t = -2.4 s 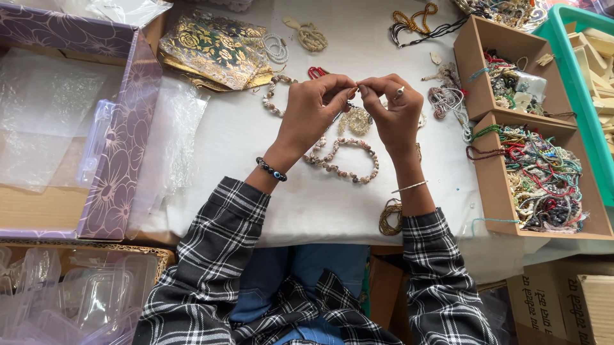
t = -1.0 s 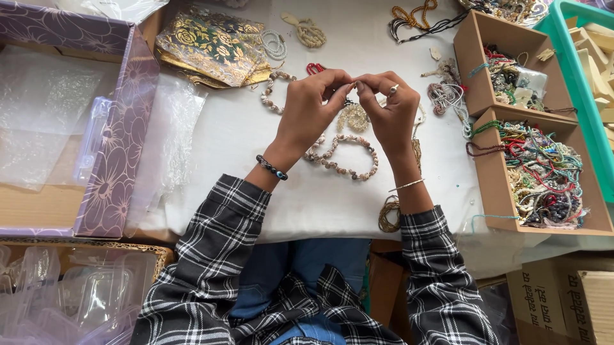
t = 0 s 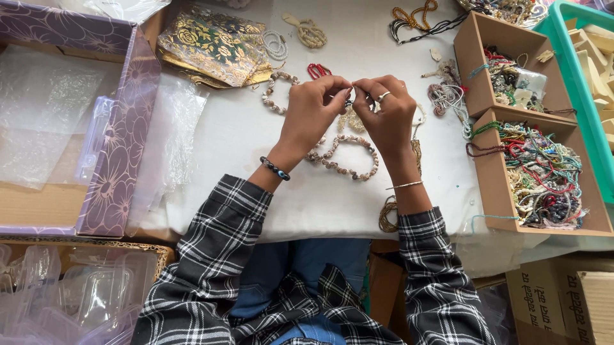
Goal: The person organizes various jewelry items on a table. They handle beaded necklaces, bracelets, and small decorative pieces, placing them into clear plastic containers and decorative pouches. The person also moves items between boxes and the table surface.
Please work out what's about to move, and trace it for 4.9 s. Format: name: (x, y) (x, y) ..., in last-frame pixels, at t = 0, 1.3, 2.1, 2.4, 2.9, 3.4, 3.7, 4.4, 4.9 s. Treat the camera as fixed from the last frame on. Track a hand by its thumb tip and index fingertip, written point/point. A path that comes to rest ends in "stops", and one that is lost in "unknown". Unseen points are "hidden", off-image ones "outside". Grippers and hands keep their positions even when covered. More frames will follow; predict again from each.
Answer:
left hand: (348, 90)/(350, 87) (342, 82)/(347, 79) (351, 84)/(354, 80) (350, 85)/(354, 81) (350, 85)/(353, 80) (351, 85)/(354, 80) (351, 84)/(355, 80) (350, 85)/(353, 81) (372, 72)/(366, 72)
right hand: (359, 89)/(359, 83) (365, 82)/(367, 65) (359, 87)/(358, 79) (360, 86)/(358, 79) (360, 85)/(358, 79) (359, 85)/(356, 79) (361, 84)/(359, 78) (364, 84)/(364, 76) (384, 72)/(384, 66)

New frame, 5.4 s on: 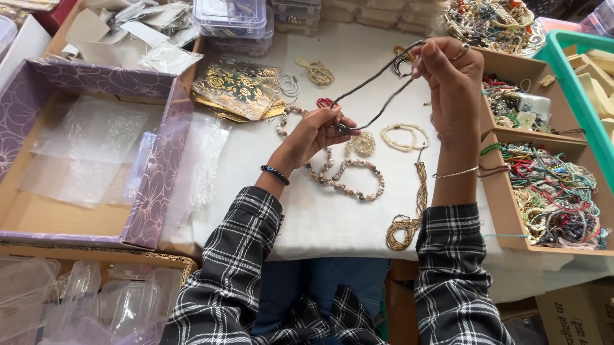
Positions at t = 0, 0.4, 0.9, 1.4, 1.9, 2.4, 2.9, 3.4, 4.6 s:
black beaded necklace: (369, 101) (370, 101) (351, 100) (366, 111) (341, 97) (366, 130) (341, 105) (332, 110) (342, 113)
left hand: (336, 105)/(340, 122) (331, 106)/(337, 106) (312, 99)/(310, 93) (328, 118)/(335, 120) (288, 77)/(325, 75) (329, 96)/(369, 126) (281, 74)/(336, 82) (299, 80)/(339, 103) (335, 104)/(338, 112)
right hand: (430, 45)/(420, 50) (424, 76)/(419, 82) (406, 87)/(406, 91) (422, 76)/(420, 81) (391, 88)/(390, 83) (379, 95)/(377, 90) (360, 119)/(358, 114) (350, 116)/(340, 112) (356, 108)/(356, 92)

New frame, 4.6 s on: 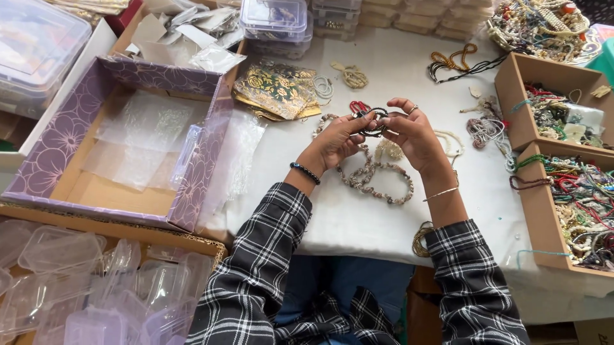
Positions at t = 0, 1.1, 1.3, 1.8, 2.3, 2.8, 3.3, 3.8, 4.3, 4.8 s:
black beaded necklace: (374, 123) (370, 117) (366, 119) (372, 116) (369, 108) (367, 110) (374, 112) (376, 128) stops
left hand: (369, 114)/(371, 121) (383, 132)/(376, 95) (375, 131)/(376, 96) (380, 135)/(366, 114) (365, 124)/(363, 113) (363, 121)/(363, 110) (370, 121)/(367, 111) (375, 126)/(376, 103) (373, 119)/(372, 103) (370, 121)/(375, 111)
right hand: (390, 119)/(391, 103) (412, 102)/(380, 92) (412, 101)/(380, 91) (417, 99)/(385, 88) (428, 96)/(391, 79) (422, 98)/(388, 84) (410, 103)/(385, 90) (386, 125)/(380, 97) (389, 119)/(393, 98) (397, 110)/(388, 100)

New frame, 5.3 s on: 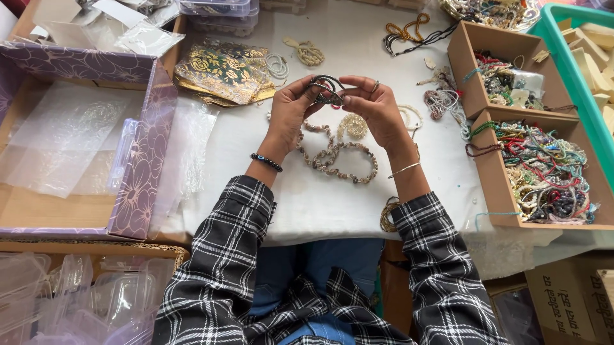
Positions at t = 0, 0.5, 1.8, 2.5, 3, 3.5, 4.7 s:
black beaded necklace: (326, 91) (326, 97) (332, 135) stops
left hand: (317, 86)/(323, 77) (322, 89)/(324, 79) (339, 99)/(341, 95) (335, 98)/(337, 93) (333, 96)/(338, 96) (336, 100)/(335, 95) (332, 95)/(338, 95)
right hand: (345, 98)/(341, 79) (347, 93)/(345, 85) (347, 97)/(346, 87) (347, 94)/(354, 78) (343, 97)/(352, 88) (343, 99)/(350, 82) (344, 92)/(346, 74)

